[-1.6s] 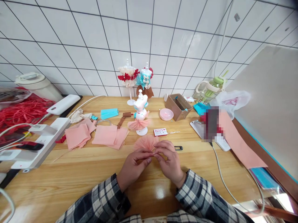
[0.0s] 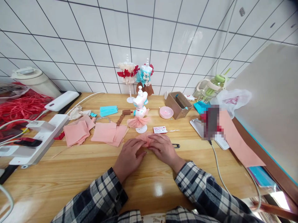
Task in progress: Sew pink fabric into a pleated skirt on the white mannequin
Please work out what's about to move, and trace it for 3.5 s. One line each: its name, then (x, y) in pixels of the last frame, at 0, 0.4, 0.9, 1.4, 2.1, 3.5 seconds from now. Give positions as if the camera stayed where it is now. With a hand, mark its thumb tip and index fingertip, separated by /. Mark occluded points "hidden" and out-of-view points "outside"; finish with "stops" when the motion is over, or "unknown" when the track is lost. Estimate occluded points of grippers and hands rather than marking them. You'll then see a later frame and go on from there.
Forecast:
pleated pink fabric fan: (146, 139) (145, 148) (143, 151) (144, 152) (143, 151) (147, 155)
left hand: (145, 151)/(147, 144) (143, 151)/(146, 151) (144, 152)/(146, 149) (142, 153)/(144, 154) (142, 150)/(144, 150) (144, 150)/(145, 147)
right hand: (151, 148)/(149, 147) (149, 153)/(145, 152) (149, 152)/(146, 150) (149, 151)/(146, 150) (147, 154)/(144, 148) (149, 148)/(149, 147)

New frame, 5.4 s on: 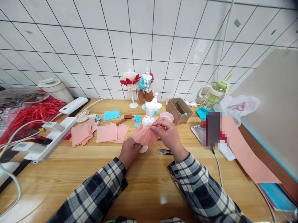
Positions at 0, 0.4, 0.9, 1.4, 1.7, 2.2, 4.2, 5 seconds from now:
left hand: (143, 142)/(145, 141) (145, 143)/(146, 142) (145, 144)/(146, 140) (147, 146)/(146, 148) (146, 146)/(146, 145) (145, 144)/(141, 151) unknown
right hand: (151, 127)/(151, 127) (150, 127)/(151, 127) (151, 127)/(153, 128) (153, 127)/(153, 126) (152, 130)/(152, 124) (151, 130)/(154, 125) (159, 136)/(160, 125) (154, 149)/(154, 133)

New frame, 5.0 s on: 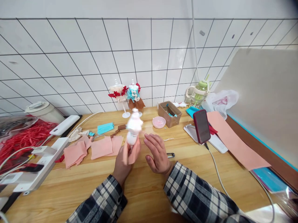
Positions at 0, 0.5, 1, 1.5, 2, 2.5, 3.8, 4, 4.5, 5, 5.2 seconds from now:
pleated pink fabric fan: hidden (136, 148) (137, 130) (139, 126) stops
white mini mannequin with pink skirt: hidden (141, 131) (136, 120) (137, 116) stops
rectangular pink fabric sheet: (101, 147) (101, 147) (101, 147) (101, 147) (101, 147) (100, 146) (131, 161) (130, 161) (132, 167) (134, 163) (135, 162)
black thread snips: (170, 155) (170, 155) (160, 156) (159, 156) (161, 156) (162, 154) (168, 149) stops
right hand: (148, 157)/(145, 140) (157, 145)/(156, 136) (162, 155)/(158, 154) (159, 152)/(158, 153) (159, 157)/(158, 154) (160, 155)/(158, 152) (140, 179)/(137, 181) (143, 181)/(141, 179) (145, 182)/(140, 172) (145, 167)/(146, 168) (145, 164)/(147, 166)

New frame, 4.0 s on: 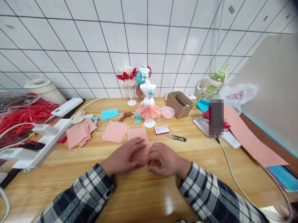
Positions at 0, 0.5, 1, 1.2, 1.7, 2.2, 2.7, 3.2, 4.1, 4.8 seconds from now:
rectangular pink fabric sheet: (139, 144) (142, 151) (144, 147) (144, 146) stops
left hand: (143, 165)/(147, 145) (140, 174)/(143, 162) (142, 158)/(141, 155) (143, 159)/(140, 157) (141, 161)/(141, 162) (141, 157)/(143, 150) (140, 151)/(145, 142) (142, 157)/(143, 157) (140, 153)/(144, 149) (144, 158)/(145, 156)
right hand: (151, 167)/(148, 165) (152, 169)/(147, 159) (151, 154)/(152, 156) (152, 151)/(153, 154) (151, 151)/(151, 152) (151, 155)/(149, 154) (151, 151)/(148, 144) (152, 149)/(147, 144) (153, 153)/(148, 151) (152, 150)/(149, 147)

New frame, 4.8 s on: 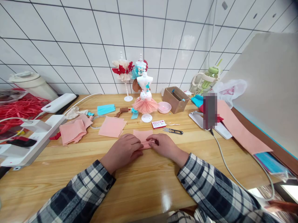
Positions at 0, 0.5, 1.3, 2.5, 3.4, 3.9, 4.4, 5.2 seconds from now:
rectangular pink fabric sheet: (144, 139) (144, 139) (144, 142) (146, 149) (144, 148) (144, 148) (144, 150) (141, 133)
left hand: (142, 151)/(143, 149) (140, 146)/(141, 149) (142, 145)/(144, 142) (144, 152)/(143, 153) (139, 148)/(141, 151) (139, 148)/(137, 150) (138, 147)/(138, 148) (141, 138)/(143, 135)
right hand: (150, 144)/(146, 141) (148, 151)/(146, 145) (149, 144)/(146, 143) (148, 146)/(145, 145) (148, 150)/(146, 148) (149, 148)/(146, 146) (149, 147)/(146, 143) (147, 140)/(147, 142)

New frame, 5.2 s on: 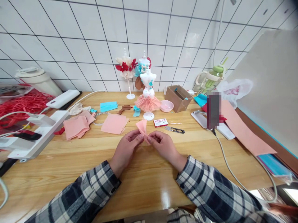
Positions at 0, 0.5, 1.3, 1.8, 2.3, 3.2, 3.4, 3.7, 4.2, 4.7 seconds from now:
rectangular pink fabric sheet: (143, 131) (138, 137) (141, 142) (140, 139) (142, 142) (145, 144) (145, 144) (143, 143) (145, 145) (145, 146)
black thread snips: (176, 129) (176, 129) (176, 129) (173, 130) (150, 136) (151, 138) stops
left hand: (143, 135)/(144, 132) (141, 133)/(141, 137) (145, 139)/(145, 139) (142, 136)/(142, 135) (146, 139)/(148, 140) (148, 141)/(151, 141) (149, 141)/(151, 141) (146, 140)/(148, 142) (148, 142)/(151, 141) (149, 142)/(151, 144)
right hand: (148, 137)/(148, 139) (147, 142)/(146, 136) (174, 127)/(174, 126) (176, 132)/(176, 131) (153, 138)/(150, 140) (150, 140)/(150, 141) stops

